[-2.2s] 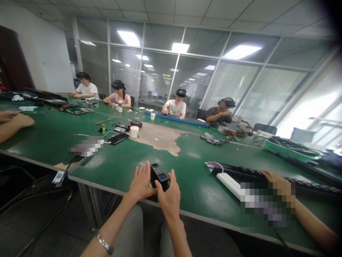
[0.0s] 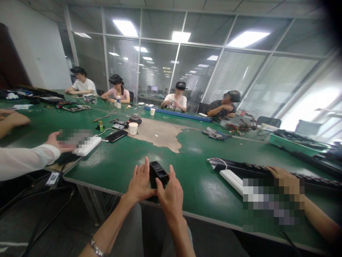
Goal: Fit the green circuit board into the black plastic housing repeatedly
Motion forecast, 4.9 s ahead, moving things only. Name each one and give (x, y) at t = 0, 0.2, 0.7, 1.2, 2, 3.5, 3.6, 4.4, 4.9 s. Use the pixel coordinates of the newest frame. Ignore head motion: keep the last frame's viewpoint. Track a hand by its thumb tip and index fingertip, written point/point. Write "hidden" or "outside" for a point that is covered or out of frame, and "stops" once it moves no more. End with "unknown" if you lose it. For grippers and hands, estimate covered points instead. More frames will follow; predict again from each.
black plastic housing: (159, 173) (158, 174) (159, 171) (178, 177) (165, 171) (176, 175) (178, 176) (176, 172) (161, 172)
left hand: (158, 187)/(147, 159) (156, 187)/(148, 159) (159, 187)/(148, 160) (163, 192)/(151, 164) (161, 192)/(153, 167) (162, 194)/(149, 160) (163, 194)/(149, 160) (163, 193)/(149, 159) (160, 190)/(147, 159)
right hand: (161, 179)/(171, 165) (160, 183)/(170, 170) (161, 176)/(175, 164) (179, 182)/(194, 174) (168, 175)/(182, 165) (177, 180)/(192, 171) (179, 182)/(194, 173) (177, 178)/(192, 169) (163, 175)/(175, 163)

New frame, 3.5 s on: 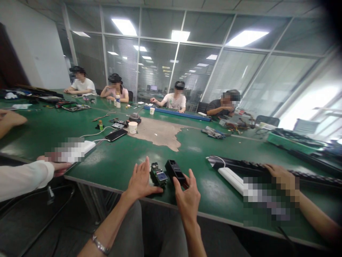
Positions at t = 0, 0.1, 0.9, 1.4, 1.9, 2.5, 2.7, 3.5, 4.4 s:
black plastic housing: (176, 173) (177, 174) (176, 169) (161, 169) (157, 171) (161, 167) (173, 167) (174, 171) (155, 172)
left hand: (162, 191)/(149, 158) (162, 191)/(149, 158) (163, 190)/(149, 157) (160, 187)/(147, 157) (158, 186)/(147, 157) (161, 187)/(149, 157) (163, 189)/(150, 157) (160, 186)/(146, 156) (157, 186)/(146, 157)
right hand: (177, 177)/(191, 169) (178, 179)/(193, 170) (177, 175)/(191, 166) (162, 173)/(174, 161) (159, 179)/(169, 165) (166, 173)/(180, 162) (176, 174)/(192, 167) (178, 178)/(193, 171) (158, 180)/(170, 163)

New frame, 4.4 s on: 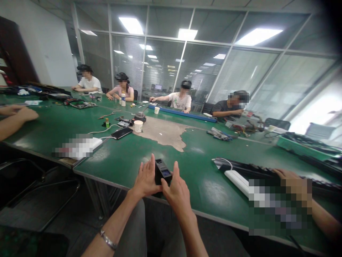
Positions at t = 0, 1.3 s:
black plastic housing: (162, 171) (188, 173)
left hand: (164, 185)/(153, 156) (169, 190)/(154, 156)
right hand: (165, 179)/(177, 163) (191, 176)/(209, 169)

